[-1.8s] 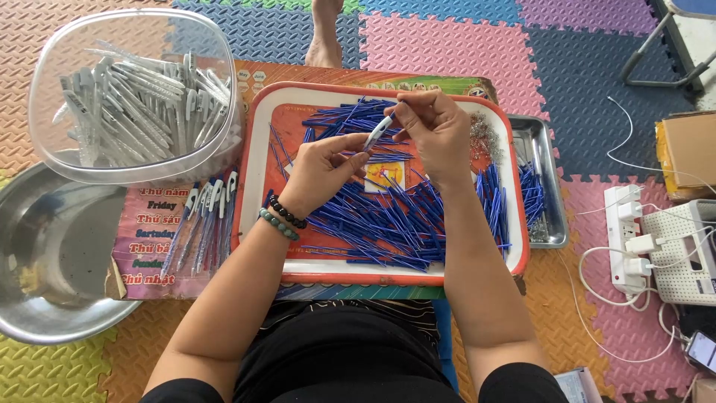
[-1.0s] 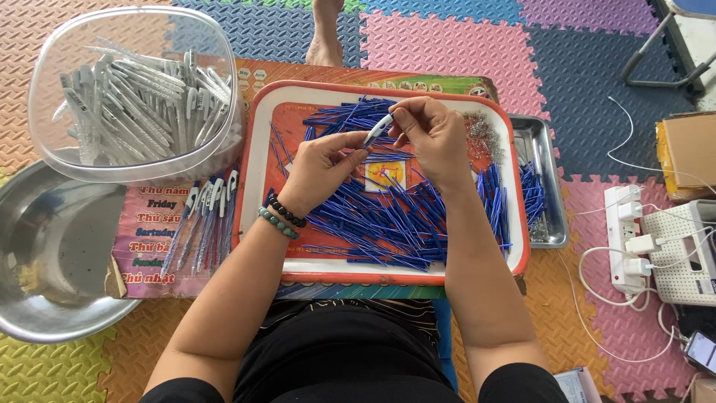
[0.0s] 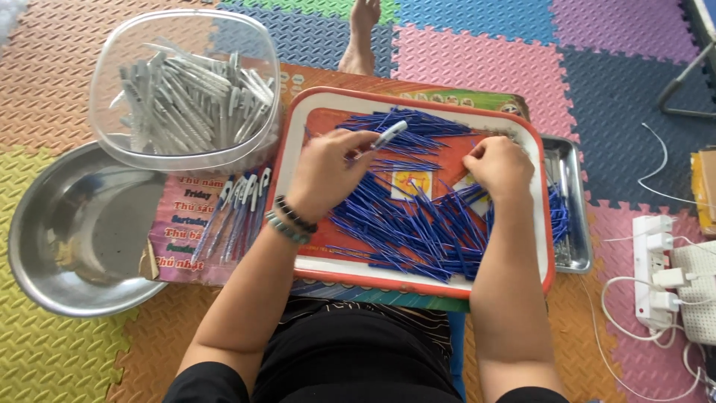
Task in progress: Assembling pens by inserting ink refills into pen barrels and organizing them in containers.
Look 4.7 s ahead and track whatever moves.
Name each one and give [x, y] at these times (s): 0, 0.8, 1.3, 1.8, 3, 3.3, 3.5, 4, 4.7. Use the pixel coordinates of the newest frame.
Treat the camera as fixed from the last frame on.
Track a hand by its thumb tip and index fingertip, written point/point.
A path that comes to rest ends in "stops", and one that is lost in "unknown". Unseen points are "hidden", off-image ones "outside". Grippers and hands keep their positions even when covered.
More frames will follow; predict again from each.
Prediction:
clear pen barrel with white clip: hidden hidden hidden [244, 39] [397, 166] [399, 165] [398, 166] [398, 168] [399, 180]
left hand: [371, 157]/[379, 136] [259, 163]/[249, 157] [254, 97]/[227, 86] [245, 41]/[247, 24] [400, 153]/[409, 141] [402, 154]/[411, 142] [401, 152]/[409, 139] [399, 152]/[409, 139] [406, 162]/[417, 150]
right hand: [472, 161]/[472, 163] [475, 155]/[472, 156] [477, 146]/[479, 144] [472, 146]/[470, 139] [438, 120]/[447, 115] [434, 122]/[443, 121] [428, 129]/[435, 127] [429, 130]/[430, 130] [526, 99]/[534, 99]

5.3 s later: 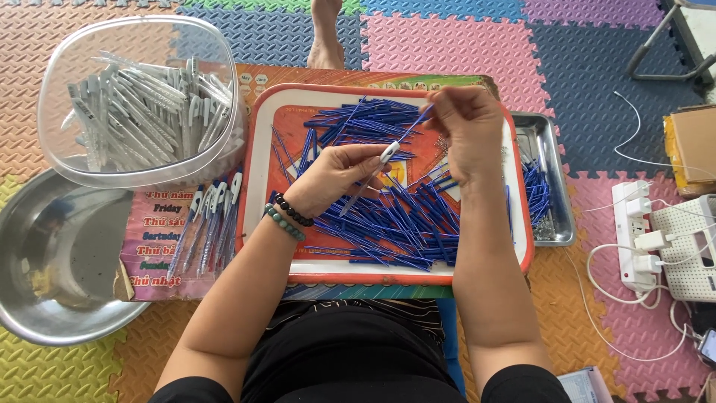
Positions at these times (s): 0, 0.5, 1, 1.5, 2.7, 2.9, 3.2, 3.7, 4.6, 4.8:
short blue pen plunger: hidden hidden [425, 172] [409, 163] [397, 128] [393, 132] [392, 137] hidden hidden hidden
left hand: [375, 160]/[387, 146] [370, 152]/[381, 136] [368, 151]/[378, 134] [366, 151]/[375, 136] [378, 169]/[387, 147] [375, 167]/[385, 145] [373, 165]/[383, 145] [373, 164]/[383, 145] [374, 170]/[385, 151] [375, 170]/[385, 152]
right hand: [438, 93]/[446, 91] [428, 128]/[430, 130] [441, 181]/[441, 174] [425, 169]/[425, 167] [403, 110]/[402, 110] [396, 118]/[399, 119] [394, 120]/[398, 124] [392, 131]/[395, 135] [392, 139]/[403, 145] [390, 141]/[400, 148]

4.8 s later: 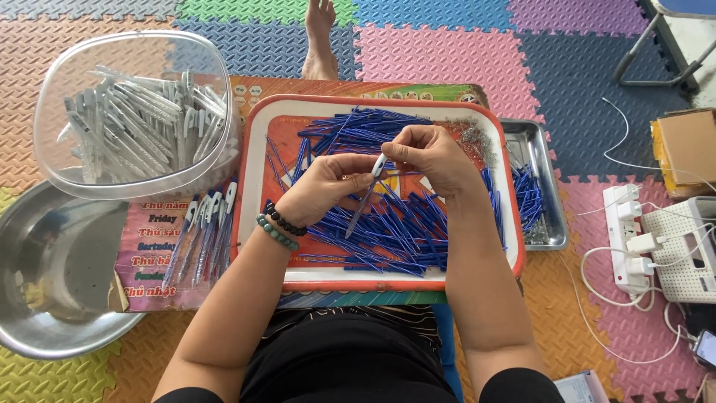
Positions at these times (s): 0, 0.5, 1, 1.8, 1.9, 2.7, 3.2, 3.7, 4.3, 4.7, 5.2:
clear pen barrel with white clip: [366, 195] [366, 194] [366, 194] [365, 196] [366, 196] [366, 199] [365, 198] [350, 181] [213, 188] [206, 214] [210, 211]
left hand: [368, 177]/[379, 159] [368, 177]/[377, 158] [367, 176]/[377, 158] [368, 178]/[377, 160] [367, 178]/[377, 161] [367, 179]/[378, 164] [367, 179]/[378, 165] [357, 158]/[362, 142] [220, 184]/[211, 159] [218, 218]/[202, 202] [216, 219]/[203, 202]
right hand: [383, 148]/[393, 155] [385, 146]/[392, 152] [386, 145]/[391, 150] [388, 146]/[392, 150] [388, 146]/[392, 150] [386, 151]/[388, 152] [384, 153]/[385, 154] [430, 138]/[431, 135] [434, 161]/[434, 158] stops

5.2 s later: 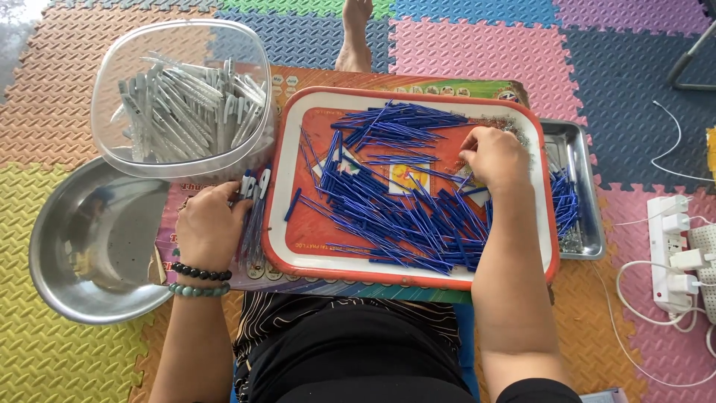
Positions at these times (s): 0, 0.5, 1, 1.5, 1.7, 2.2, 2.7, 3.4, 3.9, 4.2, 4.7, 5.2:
clear pen barrel with white clip: hidden hidden hidden hidden hidden [227, 16] [395, 136] [385, 144] [378, 149] [379, 150] [373, 169] [345, 130]
left hand: [248, 204]/[237, 187] [258, 245]/[218, 194] [253, 230]/[228, 195] [170, 84]/[183, 76] [207, 102]/[218, 92] outside [414, 139]/[408, 133] [407, 146]/[403, 145] [403, 143]/[400, 148] [407, 142]/[403, 148] [398, 132]/[401, 138] [319, 111]/[321, 114]
right hand: [466, 156]/[466, 153] [466, 154]/[464, 148] [465, 162]/[464, 152] [464, 142]/[465, 139] [461, 137]/[460, 124] [460, 122]/[467, 115] [433, 136]/[434, 130] [408, 146]/[413, 143] [411, 145]/[415, 141] [411, 143]/[415, 144] [405, 157]/[412, 134] [397, 139]/[403, 133]

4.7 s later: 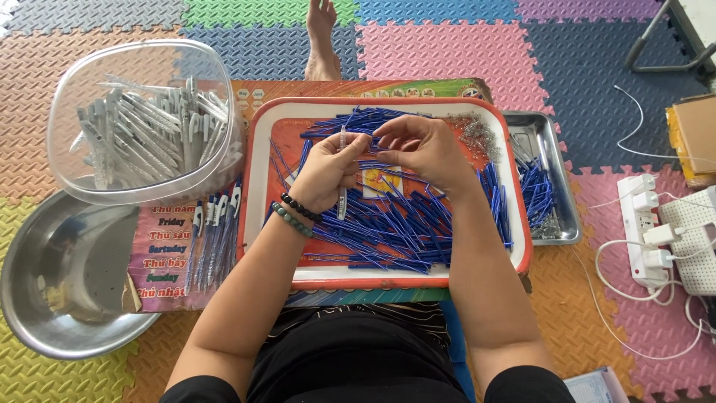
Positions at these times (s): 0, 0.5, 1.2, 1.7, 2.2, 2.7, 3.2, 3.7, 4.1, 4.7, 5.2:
clear pen barrel with white clip: [342, 175] [313, 137] [319, 139] [367, 122] [377, 156] [365, 158] [372, 175] [369, 173] [356, 150] [366, 170] [367, 175]
thin blue ink refill: hidden hidden hidden hidden hidden [435, 132] [429, 105] hidden hidden hidden hidden
short blue pen plunger: hidden hidden hidden hidden hidden hidden hidden hidden [390, 196] [405, 118] [398, 127]
left hand: [363, 136]/[367, 141] [285, 121]/[287, 124] [290, 124]/[291, 126] [330, 119]/[350, 113] [371, 169]/[379, 138] [367, 160]/[371, 126] [371, 175]/[385, 146] [369, 174]/[382, 140] [354, 149]/[359, 115] [365, 168]/[378, 141] [368, 173]/[380, 146]
right hand: [372, 160]/[377, 137] [361, 143]/[366, 137] [352, 145]/[355, 139] [404, 102]/[405, 97] [424, 104]/[423, 98] [441, 116]/[443, 97] [450, 92]/[464, 70] [390, 124]/[395, 119] [389, 203]/[393, 192] [413, 108]/[417, 97] [405, 109]/[414, 104]

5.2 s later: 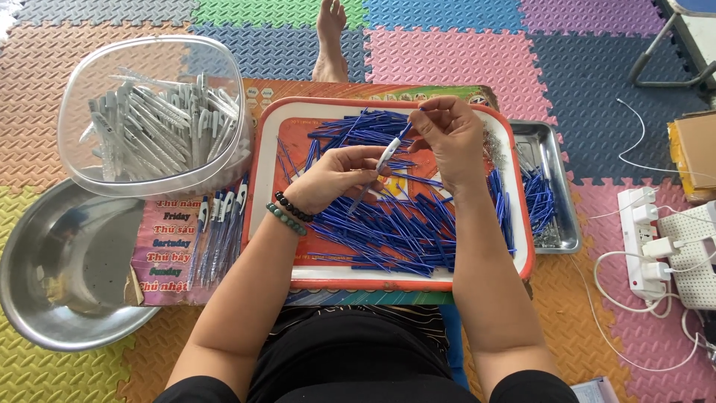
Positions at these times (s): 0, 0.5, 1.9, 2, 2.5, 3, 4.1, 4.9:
clear pen barrel with white clip: [374, 176] [374, 175] [371, 175] [372, 176] [372, 177] [373, 176] [213, 213] hidden
left hand: [374, 174]/[388, 148] [374, 177]/[388, 149] [371, 174]/[384, 148] [371, 174]/[385, 148] [371, 175]/[385, 149] [370, 176]/[384, 150] [231, 220]/[221, 209] [207, 137]/[212, 122]
right hand: [415, 112]/[424, 107] [415, 115]/[417, 111] [398, 126]/[403, 135] [398, 126]/[403, 136] [404, 124]/[405, 135] [405, 124]/[410, 136] [427, 138]/[427, 138] [429, 162]/[429, 154]

